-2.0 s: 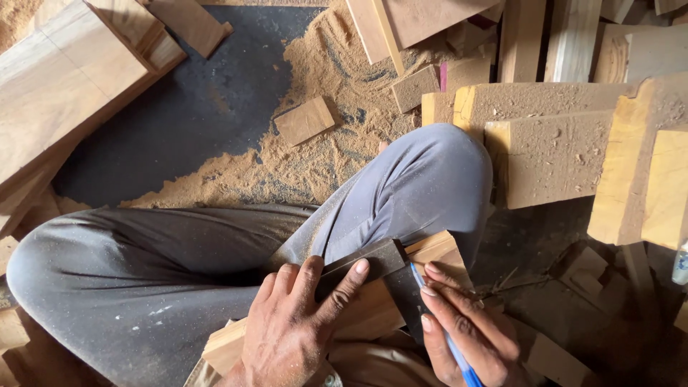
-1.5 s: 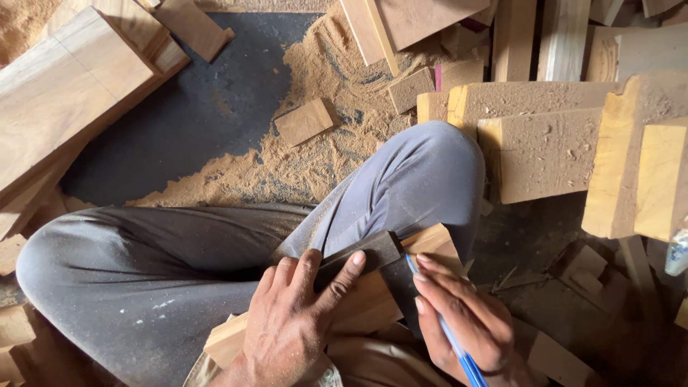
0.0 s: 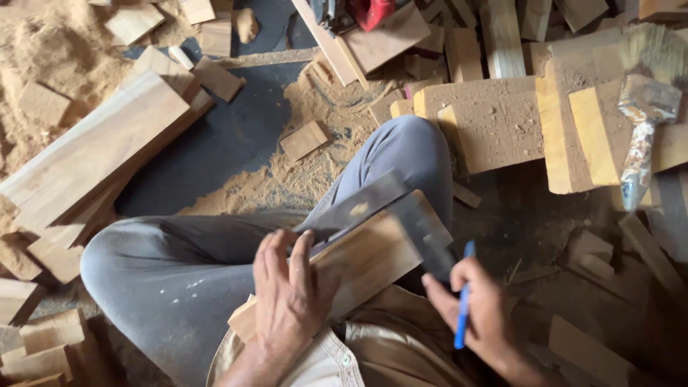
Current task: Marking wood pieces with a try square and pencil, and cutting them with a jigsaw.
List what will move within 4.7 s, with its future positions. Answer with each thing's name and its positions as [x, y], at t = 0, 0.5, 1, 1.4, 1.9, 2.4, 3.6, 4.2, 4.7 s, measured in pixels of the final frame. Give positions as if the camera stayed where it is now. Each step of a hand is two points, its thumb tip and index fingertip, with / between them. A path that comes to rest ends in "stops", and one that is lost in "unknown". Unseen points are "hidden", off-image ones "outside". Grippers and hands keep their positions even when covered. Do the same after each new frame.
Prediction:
black metal try square: [409, 215] [541, 124] [429, 130] [255, 152] [139, 154] [154, 146] [157, 141] stops
blue pen: [464, 296] [560, 222] [471, 230] [323, 231] [175, 194] [253, 160] [253, 151] [137, 90] [103, 48]
marked wooden plank: [344, 269] [355, 258] [106, 178] [83, 179] [99, 170] stops
left hand: [335, 269]/[304, 229] [350, 285]/[325, 247] [92, 189]/[105, 188] [96, 182]/[107, 188] [88, 146]/[44, 134] [76, 129]/[50, 110] [80, 123]/[51, 104] [86, 128]/[54, 105] [87, 128]/[55, 104]
right hand: [426, 283]/[459, 291] [561, 197]/[567, 205] [432, 224]/[463, 243] [278, 217]/[313, 223] [162, 186]/[183, 182] [222, 148]/[235, 148] [236, 144]/[233, 142] [128, 96]/[127, 85] [125, 77]/[140, 95]

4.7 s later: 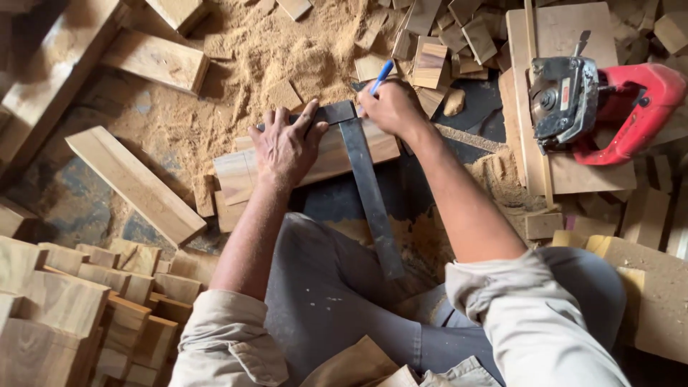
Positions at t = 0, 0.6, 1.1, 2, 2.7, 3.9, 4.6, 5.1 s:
black metal try square: [359, 159] [365, 147] [474, 116] [404, 131] [351, 149] [351, 154] [352, 152] [356, 150]
blue pen: [380, 80] [398, 201] [467, 183] [422, 203] [374, 202] [418, 209] stops
red power saw on a plywood base: [591, 108] [591, 108] [591, 108] [591, 108] [591, 108] [588, 106] [491, 159] [424, 171]
marked wooden plank: [310, 156] [310, 156] [311, 153] [318, 138] stops
left hand: [324, 124]/[313, 98] [328, 126]/[309, 94] [345, 166]/[318, 107] [324, 179]/[316, 112] [335, 116]/[307, 91] [329, 116]/[298, 107] stops
right hand: [366, 100]/[367, 117] [386, 196]/[383, 213] [460, 171]/[450, 183] [405, 193]/[406, 208] [363, 197]/[367, 208] [618, 97]/[646, 74] [530, 146]/[527, 149] [452, 171]/[451, 178]

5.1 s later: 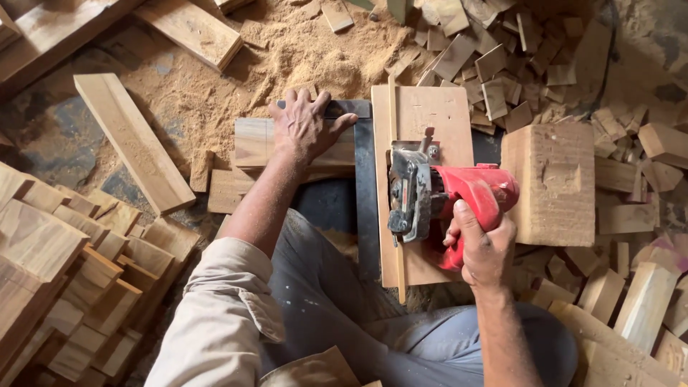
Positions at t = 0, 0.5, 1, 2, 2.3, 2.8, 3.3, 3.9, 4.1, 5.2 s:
black metal try square: [365, 161] [364, 158] [366, 155] [363, 154] [367, 149] [360, 152] [361, 151] [360, 149] stops
red power saw on a plywood base: [439, 196] [434, 185] [435, 178] [428, 170] [434, 165] [423, 152] [421, 140] [416, 123] [413, 118] [408, 86]
left hand: [356, 117]/[324, 102] [357, 117]/[325, 100] [357, 113]/[325, 96] [354, 113]/[321, 100] [359, 108]/[327, 95] [351, 108]/[320, 96] stops
right hand: [461, 204]/[456, 211] [457, 193]/[454, 196] [458, 185]/[455, 186] [457, 175]/[455, 176] [460, 164]/[459, 165] [454, 152]/[453, 153] [450, 137]/[449, 138] [446, 113]/[450, 112] [441, 110]/[446, 104] [438, 66]/[436, 77]

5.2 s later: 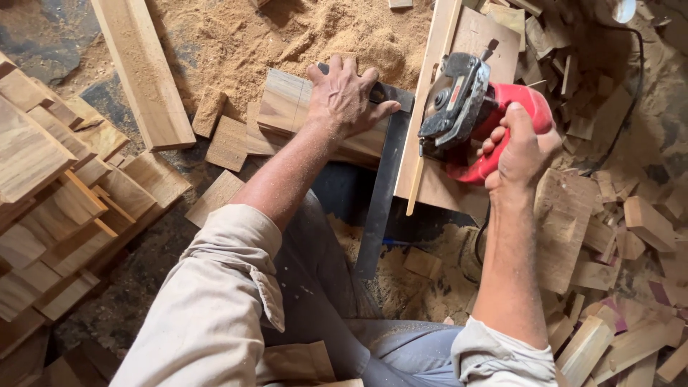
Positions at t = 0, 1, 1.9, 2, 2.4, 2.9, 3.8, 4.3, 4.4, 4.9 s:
black metal try square: [392, 151] [380, 164] [384, 167] [380, 170] [385, 173] [395, 168] [525, 213] [519, 214] [519, 215] [514, 210]
red power saw on a plywood base: [478, 113] [581, 258] [585, 254] stops
marked wooden plank: [344, 116] [344, 116] [344, 116] [344, 116] [344, 116] [344, 116] [357, 109] [366, 116] [366, 123] [342, 124]
small thin wood offcut: hidden [434, 159] [434, 159] [430, 163] [510, 157] hidden hidden hidden hidden hidden
left hand: [398, 107]/[367, 82] [391, 117]/[367, 81] [394, 119]/[367, 86] [393, 120]/[363, 89] [398, 123]/[368, 93] [400, 121]/[371, 91] [381, 140]/[353, 98] [359, 160]/[383, 95] [365, 162]/[385, 89] [376, 140]/[359, 113]
right hand: [516, 104]/[508, 114] [622, 263]/[618, 258] [452, 204]/[488, 165] [417, 189]/[444, 135] [530, 150]/[517, 151] [391, 198]/[373, 206] [478, 245]/[473, 249] [476, 246]/[471, 249] [475, 245]/[470, 248] [471, 242]/[467, 246]

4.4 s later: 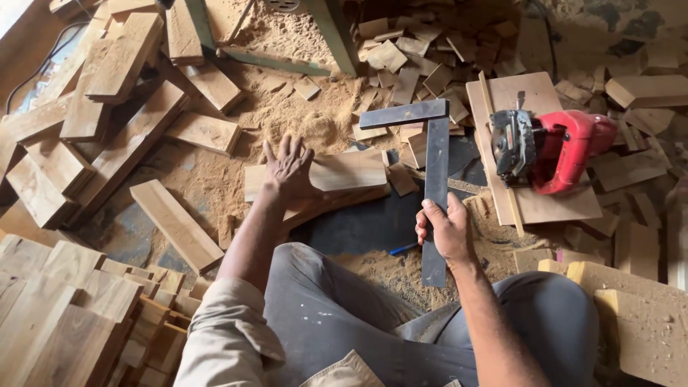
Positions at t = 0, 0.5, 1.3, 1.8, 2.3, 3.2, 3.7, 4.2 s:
black metal try square: [437, 159] [434, 158] [436, 156] [448, 148] [445, 151] [372, 189] [364, 196] [363, 192]
red power saw on a plywood base: [540, 147] [540, 147] [540, 147] [540, 147] [540, 147] [540, 147] [526, 157] [507, 170]
marked wooden plank: [317, 175] [311, 185] [341, 199] [345, 192] [334, 178] [336, 185] stops
long pale wooden plank: [328, 201] [328, 201] [348, 203] [343, 211] [329, 202] [340, 206] stops
left hand: [328, 199]/[309, 148] [329, 181]/[317, 173] [375, 190]/[367, 176] [369, 224]/[398, 207] [366, 208]/[384, 186] [355, 157]/[340, 147] [349, 159]/[325, 151] [346, 156]/[325, 151]
right hand: [425, 201]/[426, 206] [423, 201]/[424, 205] [423, 201]/[425, 206] [431, 193]/[432, 198] [428, 197]/[431, 201] [377, 221]/[383, 228] [556, 151]/[565, 138] [531, 152]/[530, 156]

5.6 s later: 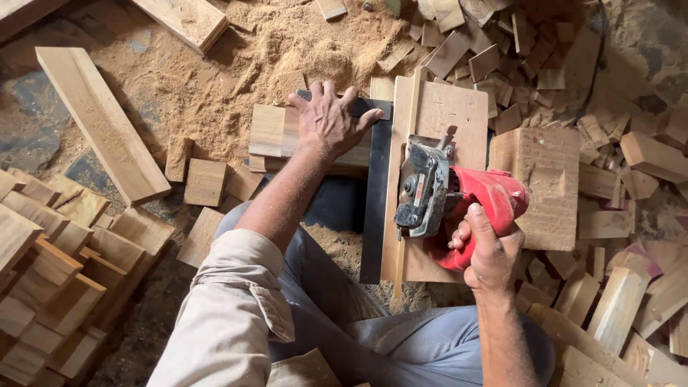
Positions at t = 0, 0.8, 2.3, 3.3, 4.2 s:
red power saw on a plywood base: [449, 193] [448, 187] [441, 137] [504, 138] [564, 181]
left hand: [380, 113]/[349, 94] [379, 111]/[349, 92] [373, 101]/[345, 89] [368, 105]/[341, 91] [380, 112]/[347, 99]
right hand: [474, 207]/[470, 210] [476, 198]/[473, 205] [478, 138]/[475, 143] [560, 130]/[548, 142] [599, 176]/[609, 170]

